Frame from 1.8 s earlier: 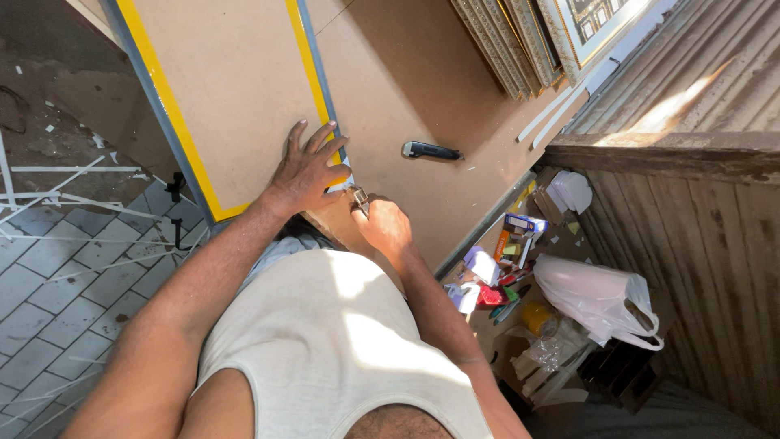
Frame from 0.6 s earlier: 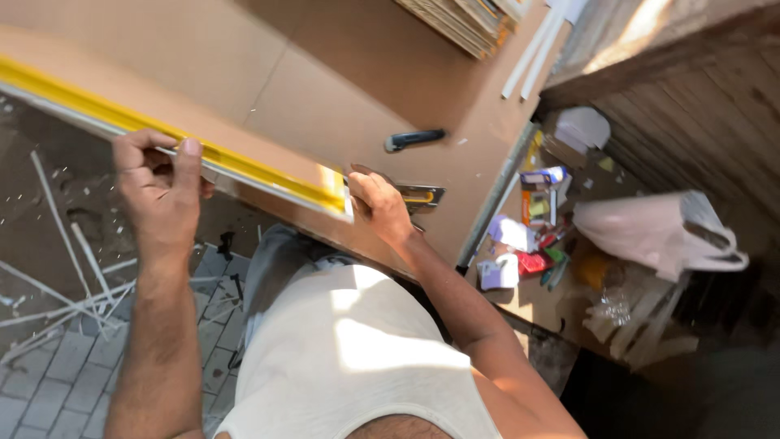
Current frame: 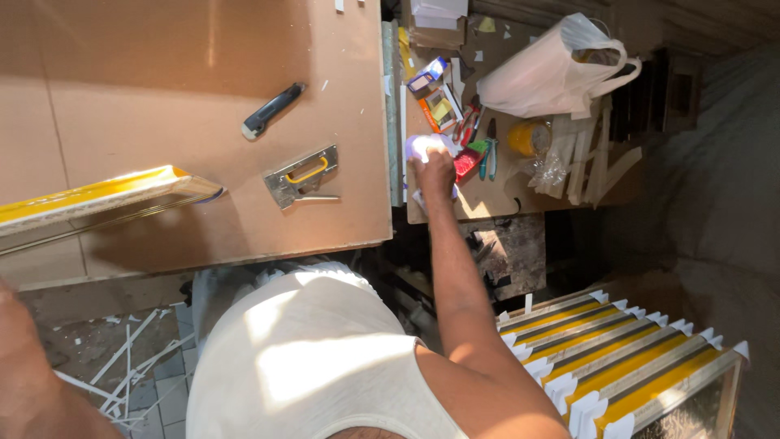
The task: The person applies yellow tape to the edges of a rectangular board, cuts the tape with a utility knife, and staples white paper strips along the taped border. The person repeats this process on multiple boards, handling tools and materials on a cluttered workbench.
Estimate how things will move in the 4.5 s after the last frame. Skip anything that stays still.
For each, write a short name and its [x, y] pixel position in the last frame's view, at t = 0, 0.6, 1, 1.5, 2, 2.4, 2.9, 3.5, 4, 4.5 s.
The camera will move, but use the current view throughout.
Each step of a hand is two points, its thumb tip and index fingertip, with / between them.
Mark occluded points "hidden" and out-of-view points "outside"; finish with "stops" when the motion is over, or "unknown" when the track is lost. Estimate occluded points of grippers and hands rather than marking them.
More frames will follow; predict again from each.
picture frame with yellow-taped backing: [85, 213] outside outside outside outside outside outside [8, 257] [11, 251] [3, 256]
metal staple gun with yellow grip: [303, 178] [303, 178] [303, 178] [303, 178] [303, 178] [303, 178] [303, 178] [303, 178] [268, 198] [248, 202]
white paper corner piece: [427, 149] [334, 115] [178, 141] [178, 141] [196, 176] [194, 230] [198, 197] [213, 189] stops
left hand: [63, 266]/[36, 270] [167, 191]/[138, 171] [146, 154]/[115, 117] [143, 157]/[128, 133] [187, 201]/[162, 190] outside [100, 273]/[73, 233] [218, 212]/[208, 194] stops
right hand: [405, 154]/[427, 148] [361, 130]/[361, 130] [215, 156]/[225, 144] [202, 154]/[214, 139] [193, 188]/[228, 173] [196, 238]/[205, 222] [216, 198]/[194, 196] [260, 214]/[258, 179] [276, 214]/[293, 211] [236, 212]/[264, 206]

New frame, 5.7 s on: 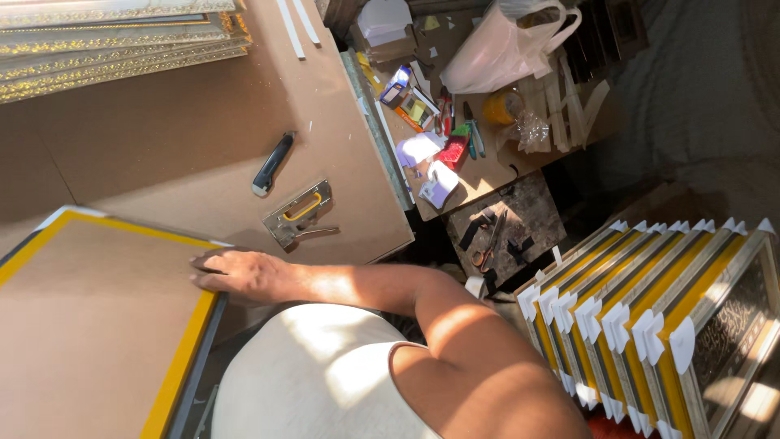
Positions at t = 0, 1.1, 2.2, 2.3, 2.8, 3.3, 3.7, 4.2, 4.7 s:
picture frame with yellow-taped backing: [91, 329] hidden hidden hidden outside outside [32, 355] [77, 356] [88, 349]
metal staple gun with yellow grip: [301, 216] [301, 216] [301, 216] [301, 216] [301, 216] [301, 216] [301, 216] [289, 223] [265, 266]
white paper corner piece: hidden [419, 150] outside outside outside [218, 378] [235, 281] stops
right hand: [225, 288]/[191, 281] [418, 145]/[421, 141] [65, 249]/[67, 202] [50, 273]/[64, 221] outside [237, 351]/[225, 357] [263, 275]/[244, 279] [302, 250]/[293, 218] [266, 281]/[279, 266]

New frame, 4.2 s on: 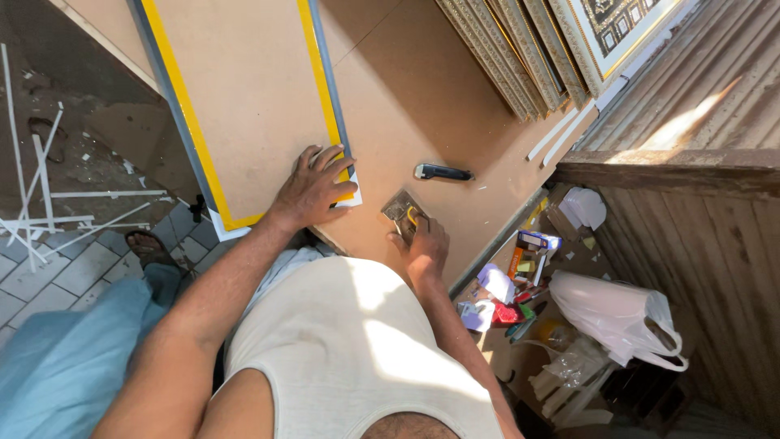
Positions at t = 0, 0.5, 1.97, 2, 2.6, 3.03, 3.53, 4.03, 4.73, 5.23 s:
picture frame with yellow-taped backing: [244, 98] [251, 103] outside outside outside [499, 345] outside outside outside outside
metal staple gun with yellow grip: [405, 215] [366, 213] [424, 219] stops
left hand: [347, 213]/[349, 193] [347, 211]/[347, 194] [313, 163]/[327, 128] [309, 162]/[324, 131] [276, 124]/[282, 122] [475, 221]/[495, 172] outside outside outside [458, 385]/[455, 378]
right hand: [389, 236]/[413, 217] [360, 221]/[372, 225] [367, 181]/[413, 139] [373, 174]/[415, 134] [430, 144]/[452, 133] [482, 376]/[523, 377] outside outside outside unknown

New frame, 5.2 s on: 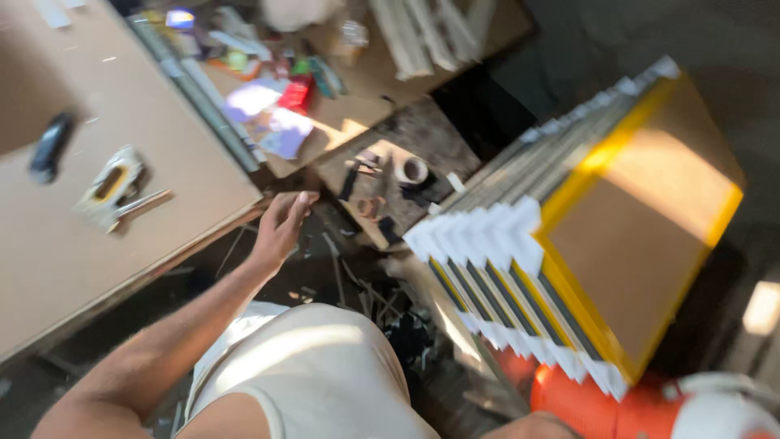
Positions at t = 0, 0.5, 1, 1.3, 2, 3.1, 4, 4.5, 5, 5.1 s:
left hand: [304, 201]/[311, 198] outside outside outside outside outside outside outside outside outside

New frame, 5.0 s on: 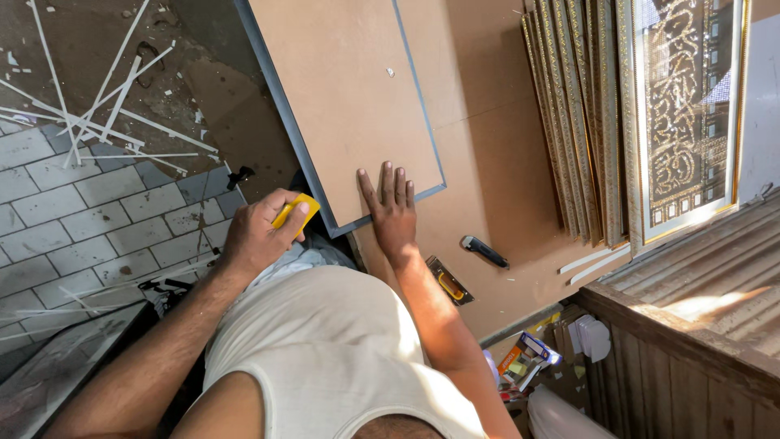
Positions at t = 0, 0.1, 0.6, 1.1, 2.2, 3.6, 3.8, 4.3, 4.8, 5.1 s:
black utility knife: [484, 251] [484, 251] [484, 251] [484, 251] [484, 251] [481, 242] [474, 237] [346, 218] [336, 223] [428, 211]
roll of yellow tape: [296, 215] [305, 212] [336, 219] [304, 238] [305, 225] [315, 219] [320, 217] [319, 215] [320, 214] [306, 212]
left hand: [305, 205]/[304, 204] [315, 206]/[314, 204] [353, 219]/[347, 214] [325, 243]/[320, 235] [325, 215]/[318, 216] [334, 208]/[328, 210] [339, 207]/[331, 207] [332, 206]/[329, 204] [328, 204]/[327, 204] [316, 203]/[313, 199]
right hand: [382, 200]/[362, 171] [376, 199]/[357, 169] [358, 214]/[361, 204] [430, 197]/[434, 199] [433, 174]/[435, 173] [486, 228]/[503, 243] [470, 221]/[489, 228] [343, 224]/[353, 208] [335, 233]/[344, 225] [421, 220]/[430, 223]

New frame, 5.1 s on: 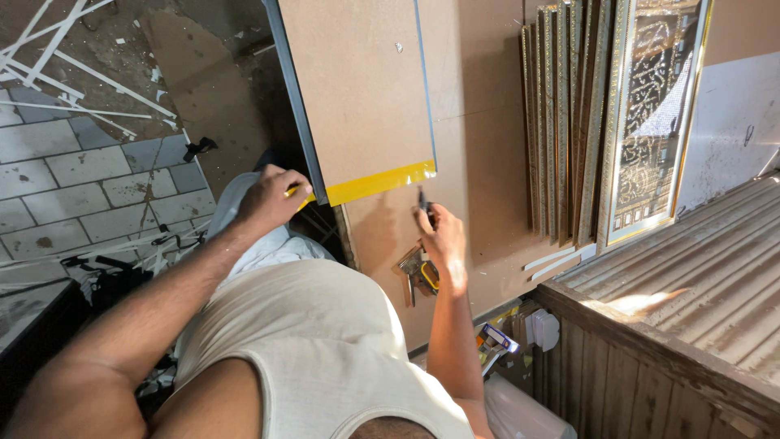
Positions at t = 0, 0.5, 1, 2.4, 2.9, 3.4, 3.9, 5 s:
calligraphy picture frame with gray-edged backing: [353, 73] [353, 73] [353, 73] [370, 96] [397, 91] stops
black utility knife: [424, 205] [454, 221] hidden [464, 232] [480, 249] stops
roll of yellow tape: [299, 195] [320, 146] [323, 148] [370, 195] [402, 197] [334, 101] outside outside
left hand: [311, 186]/[307, 182] [354, 183]/[344, 151] [344, 192]/[350, 162] [377, 231]/[390, 206] [402, 216]/[422, 204] [327, 120]/[370, 115] outside outside
right hand: [416, 213]/[421, 217] [386, 180]/[382, 159] [395, 176]/[377, 158] [452, 233]/[470, 228] [408, 212]/[422, 200] [373, 210]/[375, 212] [380, 258]/[378, 260] [387, 251]/[383, 254]

